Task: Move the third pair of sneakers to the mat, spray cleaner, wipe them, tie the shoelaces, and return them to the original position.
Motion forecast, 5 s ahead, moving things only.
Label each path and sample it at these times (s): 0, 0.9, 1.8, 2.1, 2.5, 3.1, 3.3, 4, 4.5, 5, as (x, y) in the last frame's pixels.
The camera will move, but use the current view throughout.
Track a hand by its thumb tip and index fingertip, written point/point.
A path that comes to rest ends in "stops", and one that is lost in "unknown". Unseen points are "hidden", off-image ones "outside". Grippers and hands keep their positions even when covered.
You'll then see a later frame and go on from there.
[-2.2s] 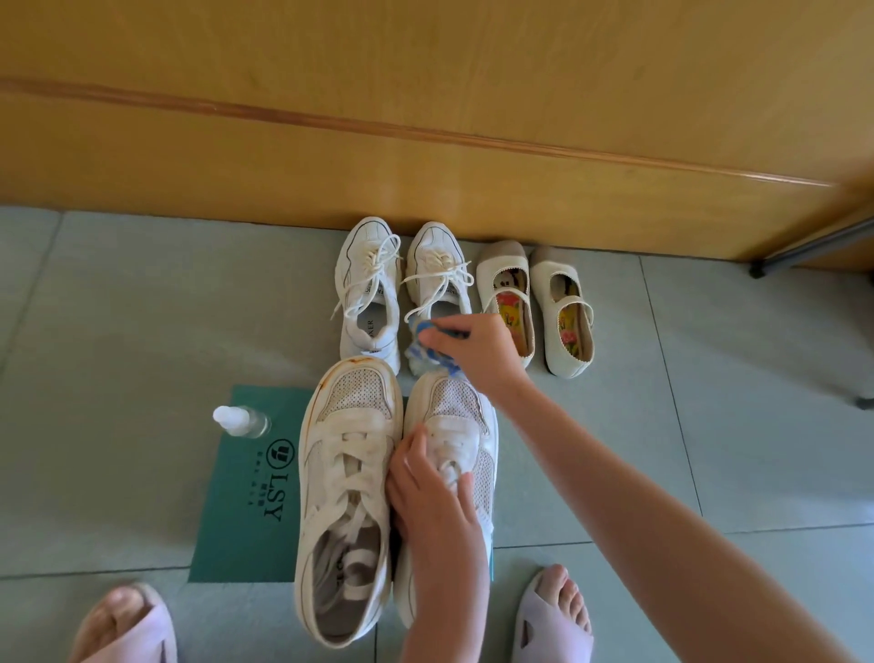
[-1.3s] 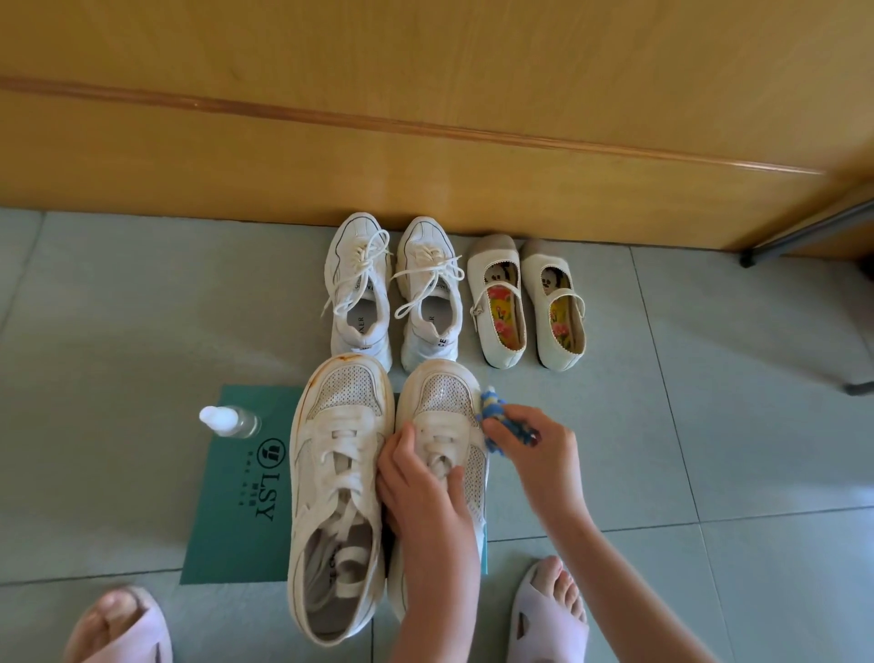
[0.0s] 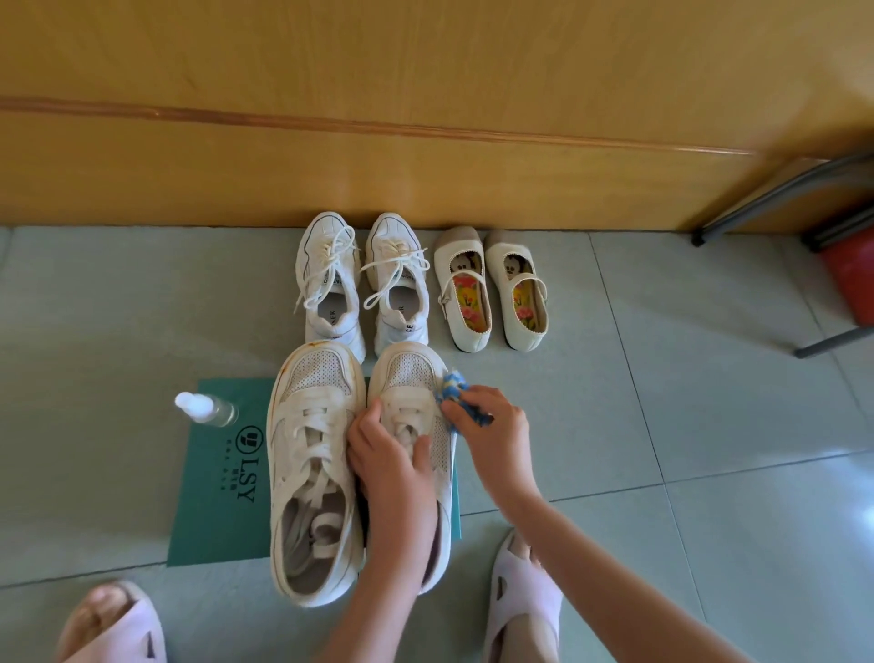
blue patterned cloth: (459, 396) (465, 442) (455, 494) (447, 594) (489, 559) (309, 405) (318, 381) (418, 336) (410, 395) (403, 332)
white mesh sneaker: (411, 455) (413, 464) (411, 467) (412, 467) (410, 468) (410, 468) (409, 464) (433, 466) (440, 468) (445, 467)
left hand: (425, 438)/(377, 405) (427, 446)/(375, 397) (428, 456)/(380, 407) (423, 457)/(385, 412) (417, 437)/(402, 409) (314, 382)/(318, 384) (328, 361)/(329, 367) (427, 331)/(420, 347) (422, 393)/(417, 399) (409, 318)/(401, 360)
right hand: (445, 405)/(450, 395) (458, 435)/(454, 438) (442, 497)/(446, 488) (424, 587)/(422, 602) (482, 555)/(470, 542) (373, 451)/(425, 402) (377, 462)/(426, 399) (434, 465)/(462, 407) (446, 467)/(474, 408) (452, 467)/(476, 411)

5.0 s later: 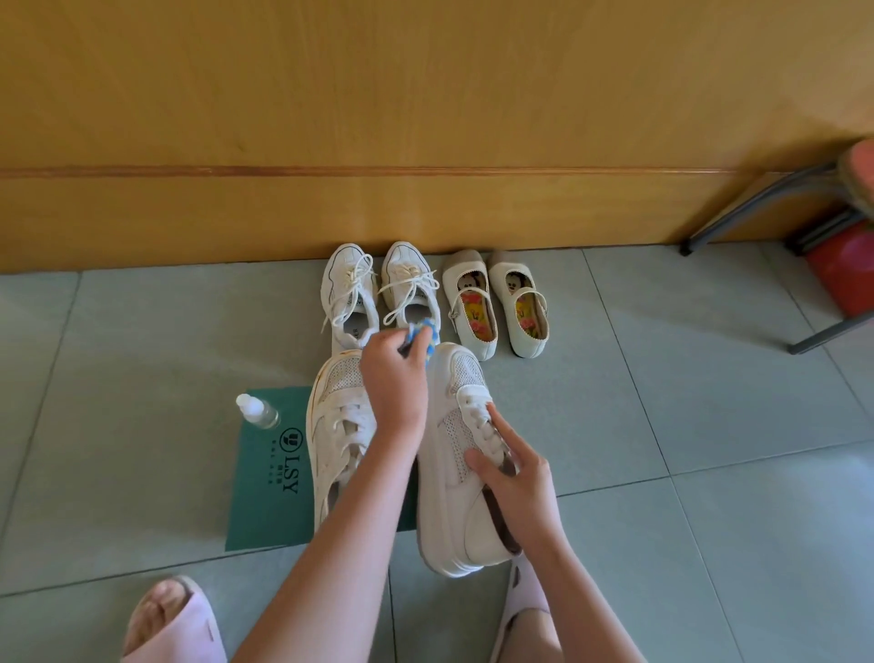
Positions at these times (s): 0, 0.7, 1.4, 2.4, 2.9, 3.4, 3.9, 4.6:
blue patterned cloth: (422, 338) (449, 398) (457, 333) (424, 358) (436, 417) (445, 489) (453, 536) (434, 583)
white mesh sneaker: (463, 455) (463, 457) (460, 458) (459, 459) (457, 457) (455, 454) (441, 457) (435, 460)
left hand: (426, 326)/(421, 361) (458, 403)/(450, 395) (464, 331)/(438, 341) (435, 357)/(421, 388) (443, 415)/(438, 425) (454, 488)/(450, 493) (462, 531)/(455, 524) (442, 572)/(445, 591)
right hand: (469, 453)/(487, 403) (466, 453)/(484, 405) (463, 447)/(484, 400) (463, 447)/(480, 400) (467, 451)/(479, 405) (468, 449)/(480, 404) (447, 449)/(458, 406) (436, 446)/(448, 404)

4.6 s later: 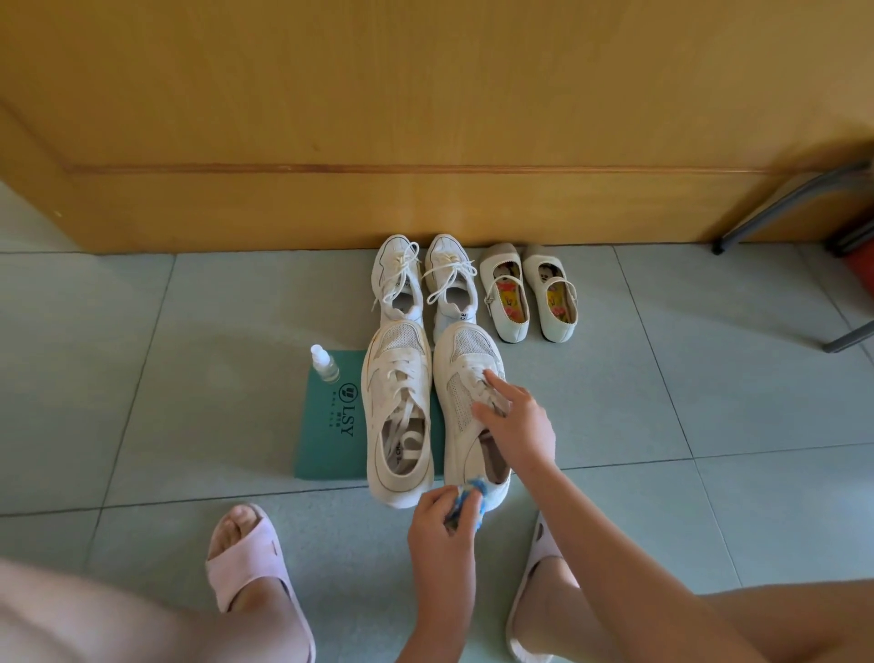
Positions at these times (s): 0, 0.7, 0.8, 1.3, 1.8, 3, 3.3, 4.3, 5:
blue patterned cloth: (470, 500) (423, 401) (429, 401) (467, 366) (444, 327) (409, 349) (423, 331) (402, 315) (382, 313)
left hand: (476, 492)/(479, 507) (373, 376)/(427, 377) (379, 373)/(436, 378) (430, 377)/(357, 364) (394, 387)/(345, 383) (377, 383)/(356, 386) (374, 384)/(359, 389) (383, 385)/(363, 386) (384, 385)/(366, 385)
right hand: (473, 398)/(484, 364) (409, 408)/(415, 372) (412, 407)/(417, 372) (465, 357)/(469, 345) (440, 315)/(445, 300) (407, 352)/(410, 342) (418, 319)/(414, 315) (401, 317)/(396, 312) (382, 311)/(385, 310)

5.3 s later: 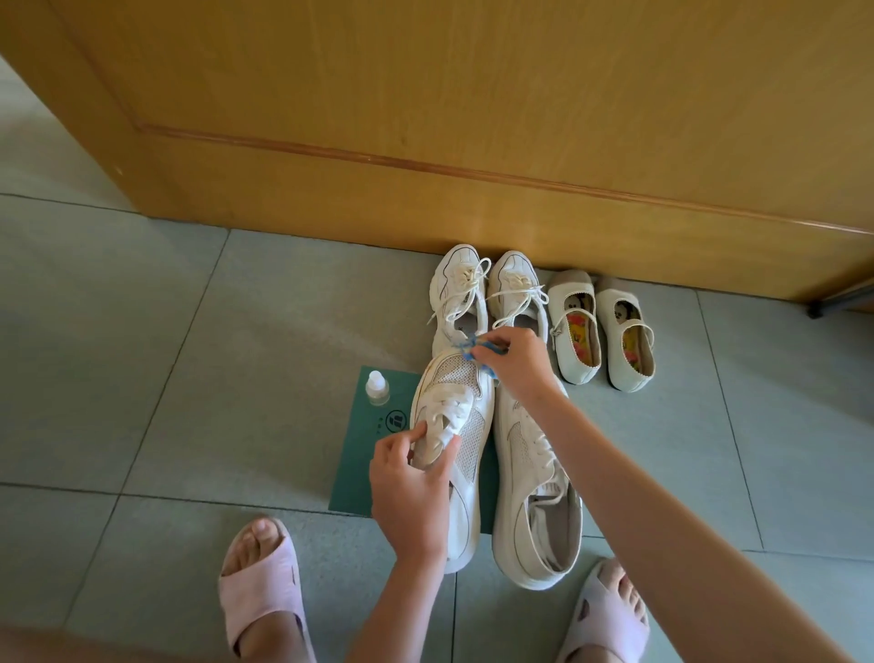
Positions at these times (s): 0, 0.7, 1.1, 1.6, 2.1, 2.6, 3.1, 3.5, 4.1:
blue patterned cloth: (479, 351) (463, 338) (462, 327) (473, 345) (446, 337) (472, 346) (487, 382) (472, 353) (475, 389)
left hand: (456, 433)/(429, 425) (470, 435)/(440, 426) (469, 436)/(439, 427) (470, 437)/(439, 426) (470, 438)/(438, 427) (466, 442)/(437, 428) (457, 442)/(429, 432) (457, 442)/(432, 435) (426, 434)/(411, 433)
right hand: (473, 349)/(476, 343) (463, 340)/(466, 336) (459, 320)/(458, 307) (468, 342)/(469, 339) (446, 335)/(443, 329) (473, 340)/(477, 348) (491, 378)/(493, 386) (474, 348)/(471, 347) (475, 396)/(478, 384)

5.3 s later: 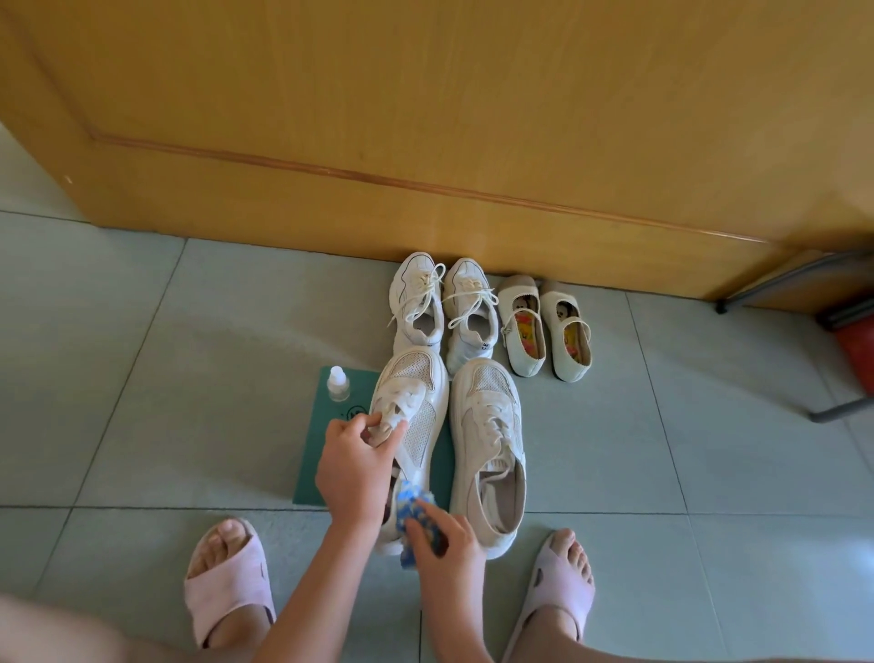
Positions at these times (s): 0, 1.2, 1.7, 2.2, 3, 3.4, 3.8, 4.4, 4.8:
blue patterned cloth: (417, 519) (345, 408) (392, 357) (400, 350) (381, 389) (366, 422) (391, 363) (373, 427) (370, 393)
left hand: (401, 418)/(381, 424) (363, 395)/(366, 402) (394, 352)/(393, 352) (402, 347)/(397, 372) (388, 383)/(394, 389) (376, 415)/(373, 401) (397, 351)/(399, 348) (385, 419)/(383, 406) (377, 382)/(375, 375)
right hand: (408, 523)/(415, 501) (408, 420)/(421, 388) (416, 439)/(429, 392) stops

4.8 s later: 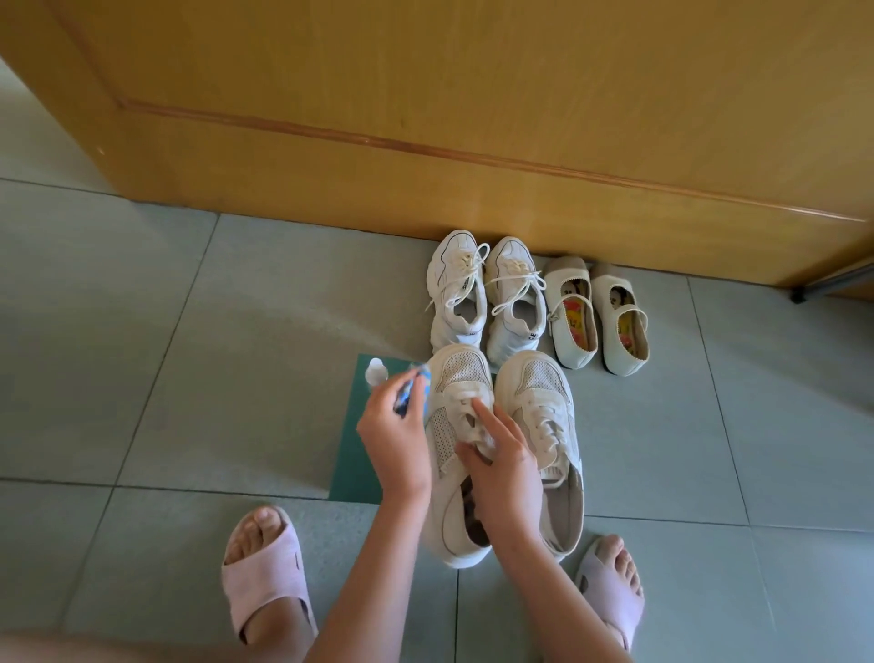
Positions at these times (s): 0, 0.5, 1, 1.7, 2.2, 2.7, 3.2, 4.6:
blue patterned cloth: (412, 390) (458, 340) (433, 376) (421, 449) (462, 335) (435, 381) (424, 437) (436, 599)
left hand: (420, 378)/(418, 370) (473, 336)/(472, 331) (442, 375)/(442, 367) (433, 445)/(431, 430) (469, 331)/(470, 326) (441, 382)/(443, 372) (434, 433)/(433, 419) (454, 579)/(462, 576)

